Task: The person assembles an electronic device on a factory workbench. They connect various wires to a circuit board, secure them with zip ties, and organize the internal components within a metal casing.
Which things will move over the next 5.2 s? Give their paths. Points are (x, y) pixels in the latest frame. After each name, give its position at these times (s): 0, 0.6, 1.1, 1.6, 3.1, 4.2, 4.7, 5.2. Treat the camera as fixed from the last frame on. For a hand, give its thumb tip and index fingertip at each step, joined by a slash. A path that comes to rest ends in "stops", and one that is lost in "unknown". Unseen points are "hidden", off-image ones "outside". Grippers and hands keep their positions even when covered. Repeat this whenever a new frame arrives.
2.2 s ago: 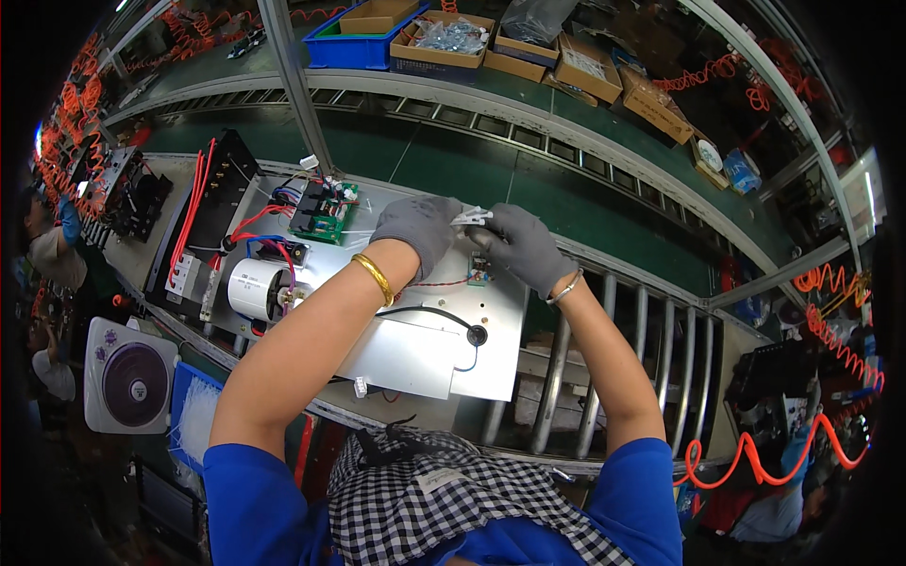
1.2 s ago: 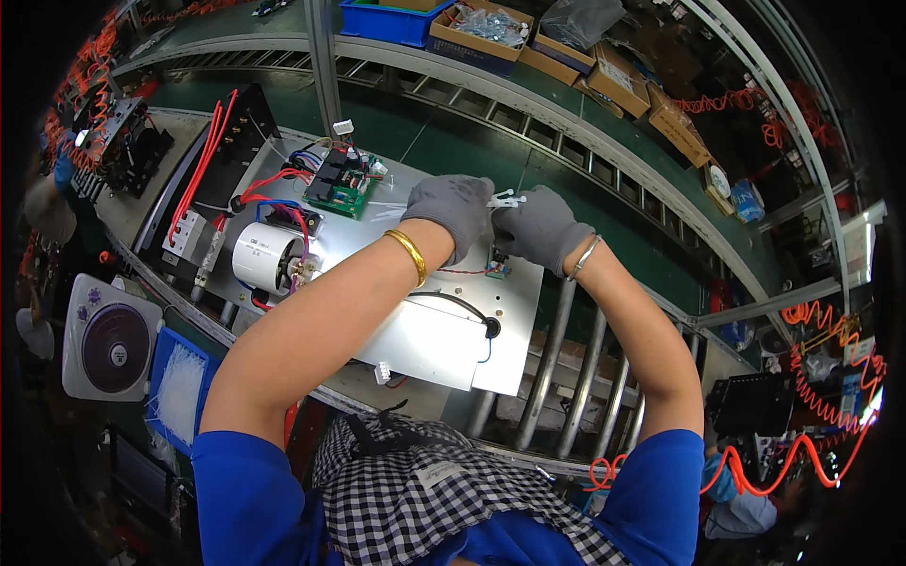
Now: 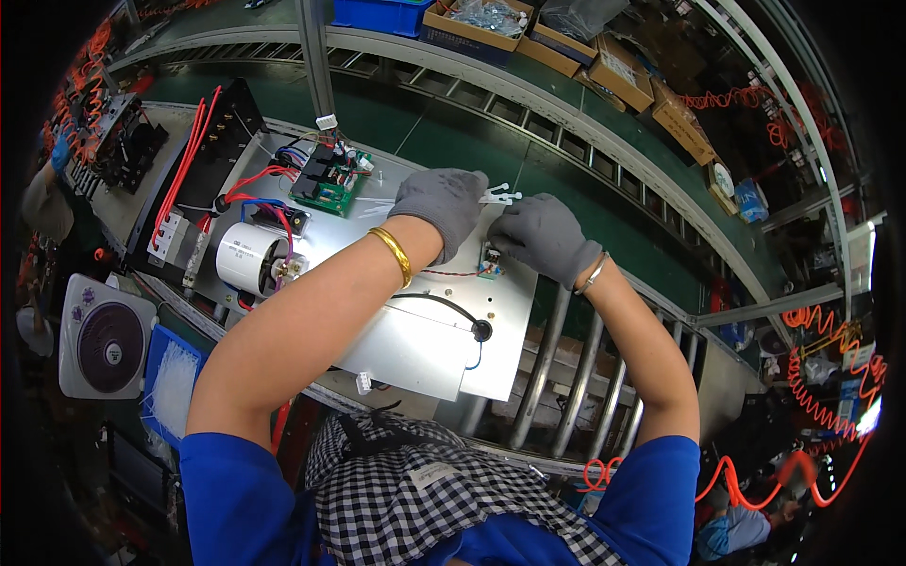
bundle of white zip ties: (491, 197) (496, 199) (501, 165) (135, 176) (177, 252) (335, 337) (347, 343) (331, 343)
metal electronic device chassis: (337, 248) (337, 248) (337, 248) (337, 248) (380, 266) (497, 318) (507, 321) (498, 321)
red wire with ring coil: (450, 273) (450, 273) (452, 267) (479, 194) (586, 302) stops
left hand: (465, 204)/(465, 198) (470, 205)/(470, 201) (489, 176)/(484, 168) (150, 180)/(146, 148) (184, 259)/(166, 220) (341, 337)/(320, 262) (340, 339)/(325, 267) (334, 343)/(322, 273)
right hand: (502, 243)/(501, 237) (501, 243)/(500, 237) (459, 255)/(463, 241) (494, 214)/(491, 207) (436, 436)/(434, 426) (524, 454)/(523, 439) (627, 333)/(631, 323) (429, 456)/(442, 430)

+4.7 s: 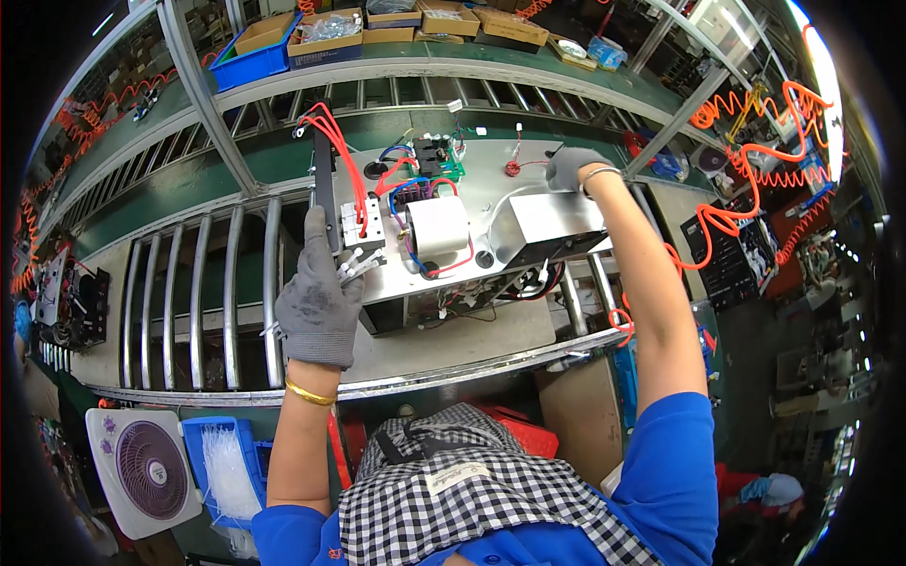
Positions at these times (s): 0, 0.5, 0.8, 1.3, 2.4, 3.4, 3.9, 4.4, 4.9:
bundle of white zip ties: (354, 267) (342, 267) (323, 320) (419, 346) (487, 196) (486, 252) (478, 153) (491, 193) (500, 193)
white cable with connector: (476, 333) (476, 333) (476, 333) (475, 317) (489, 229) (497, 291) (492, 221) (488, 231) (491, 232)
long red and black twisted wire: hidden hidden hidden hidden (527, 325) (481, 306) stops
left hand: (347, 275)/(313, 210) (344, 273)/(314, 204) (344, 306)/(327, 265) (424, 353)/(428, 327) (484, 207)/(474, 190) (480, 255)/(481, 248) (489, 182)/(476, 199) (476, 214)/(454, 208) (476, 221)/(458, 210)
right hand: (556, 176)/(556, 171) (471, 337)/(468, 316) (439, 305)/(427, 302) (444, 318)/(435, 321) (557, 334)/(545, 311) (470, 284)/(464, 292) (468, 283)/(464, 288) (467, 273)/(460, 283) (475, 280)/(467, 281)

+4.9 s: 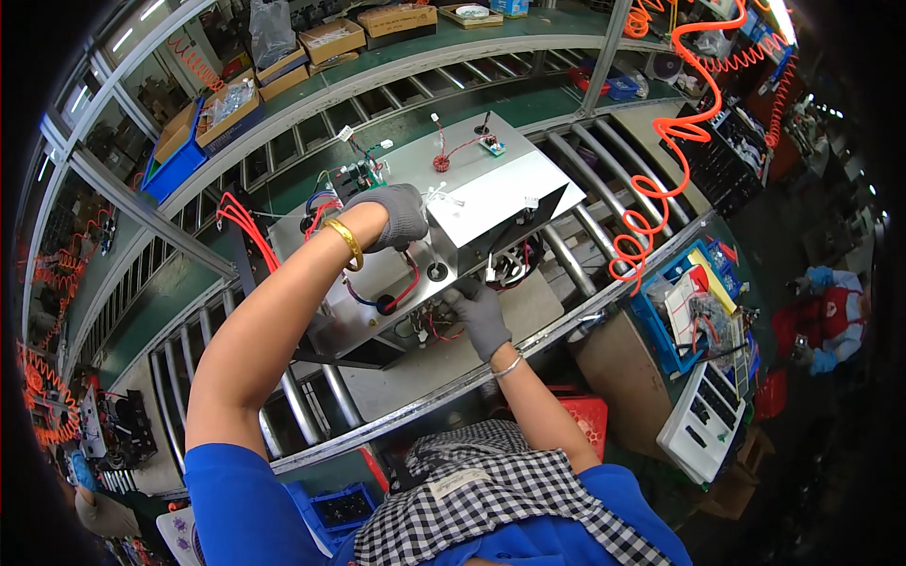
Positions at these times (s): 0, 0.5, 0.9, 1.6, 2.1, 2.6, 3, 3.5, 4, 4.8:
bundle of white zip ties: (430, 197) (423, 204) (422, 210) (433, 217) (395, 167) (364, 152) (370, 120) (411, 221) stops
white cable with connector: (430, 243) (427, 248) (429, 252) (419, 237) (411, 226) (409, 211) stops
long red and black twisted wire: (443, 334) (443, 334) hidden hidden hidden (472, 305) (520, 308) (474, 306) (467, 341) (462, 343)
left hand: (413, 237)/(397, 230) (416, 232)/(398, 232) (416, 238)/(400, 234) (427, 264)/(402, 250) (395, 194)/(376, 202) (354, 166)/(348, 154) (401, 137)/(412, 141) (421, 251)/(403, 258) (421, 243)/(397, 250) (421, 242)/(408, 252)
right hand: (444, 290)/(441, 292) (444, 294)/(449, 289) (436, 294)/(445, 289) (440, 289)/(438, 284) (468, 302)/(463, 298) (484, 298)/(472, 299) (563, 305)/(555, 301) (509, 309)/(495, 295) (471, 299)/(458, 285) (448, 285)/(441, 283)

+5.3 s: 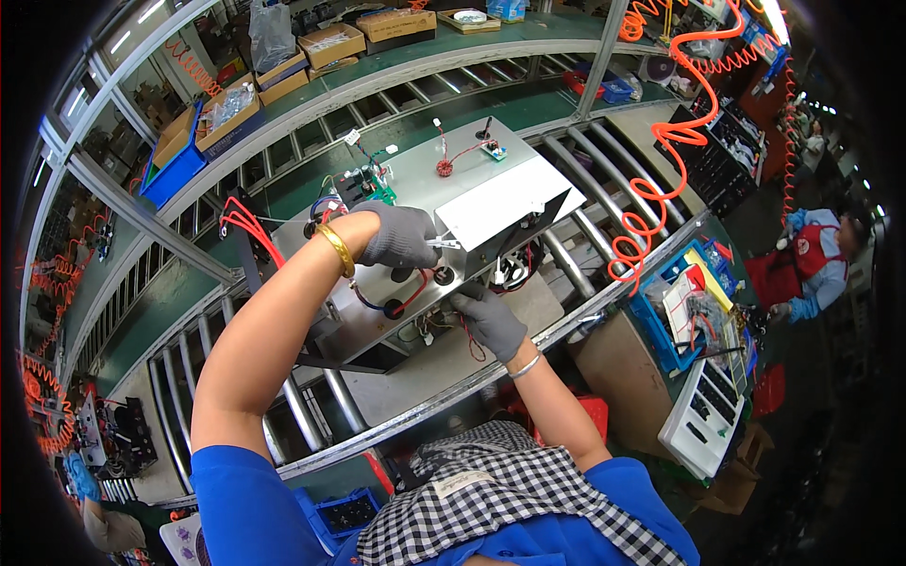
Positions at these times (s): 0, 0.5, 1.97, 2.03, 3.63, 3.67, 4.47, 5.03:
bundle of white zip ties: (442, 243) (451, 261) (338, 115) (340, 116) (214, 286) (218, 285) (180, 260) (431, 323)
long red and black twisted wire: (471, 340) (463, 341) (405, 215) (406, 215) (389, 205) stops
left hand: (432, 265)/(414, 267) (426, 278)/(411, 271) (348, 122)/(345, 126) (346, 123)/(345, 124) (246, 327)/(235, 296) (250, 326)/(238, 293) (210, 266)/(203, 251) (447, 327)/(429, 315)
right hand: (456, 294)/(443, 286) (450, 291)/(445, 296) (481, 339)/(476, 340) (493, 337)/(487, 338) (562, 376)/(562, 372) (562, 375)/(562, 372) (561, 383)/(561, 381) (548, 371)/(546, 366)

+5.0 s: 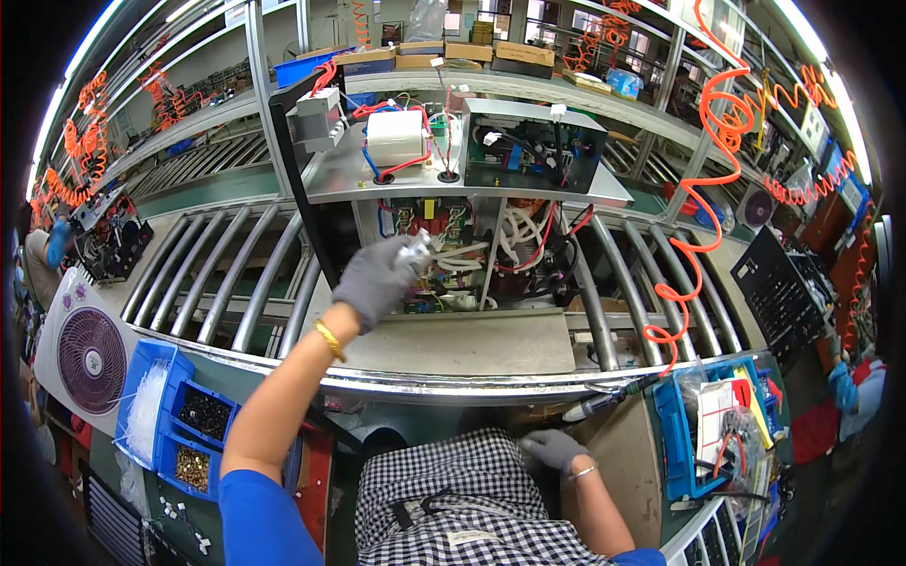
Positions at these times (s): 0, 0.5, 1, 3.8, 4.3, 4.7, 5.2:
bundle of white zip ties: (413, 252) (443, 218) (438, 206) hidden hidden hidden hidden
left hand: (426, 260)/(417, 249) (458, 222)/(454, 255) (448, 207)/(436, 216) unknown
right hand: (523, 444)/(525, 442) (466, 266)/(473, 231) (461, 228)/(456, 222) (483, 183)/(472, 189) (483, 180)/(477, 189) (482, 204)/(483, 200) (476, 211)/(478, 194)

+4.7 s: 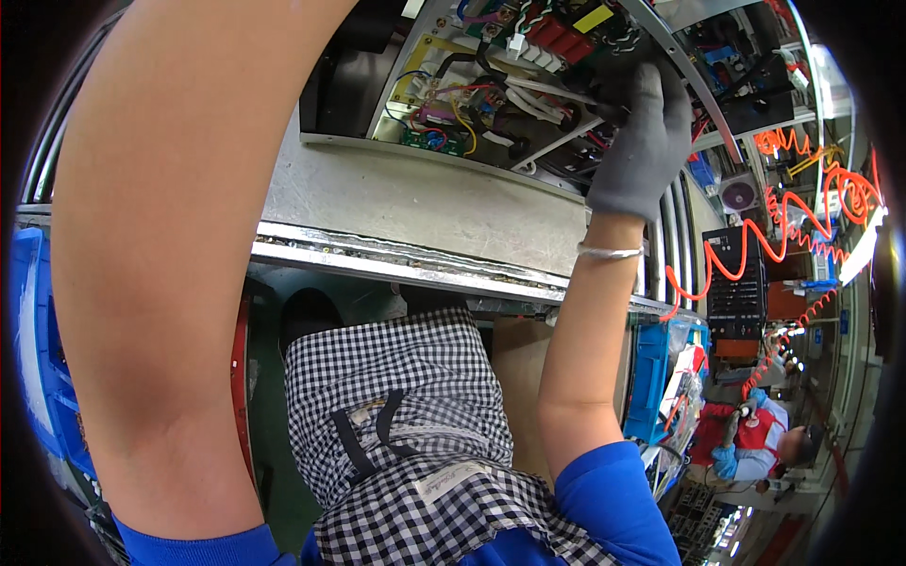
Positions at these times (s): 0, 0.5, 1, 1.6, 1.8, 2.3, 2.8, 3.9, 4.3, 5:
bundle of white zip ties: hidden hidden hidden hidden hidden (478, 42) outside hidden hidden hidden
right hand: (656, 71)/(640, 60) (629, 67)/(625, 46) (641, 42)/(615, 48) (624, 24)/(614, 45) (618, 37)/(610, 51) (612, 16)/(573, 36) (623, 9)/(585, 29) (617, 1)/(585, 19) (618, 2)/(584, 21) (629, 5)/(593, 17)

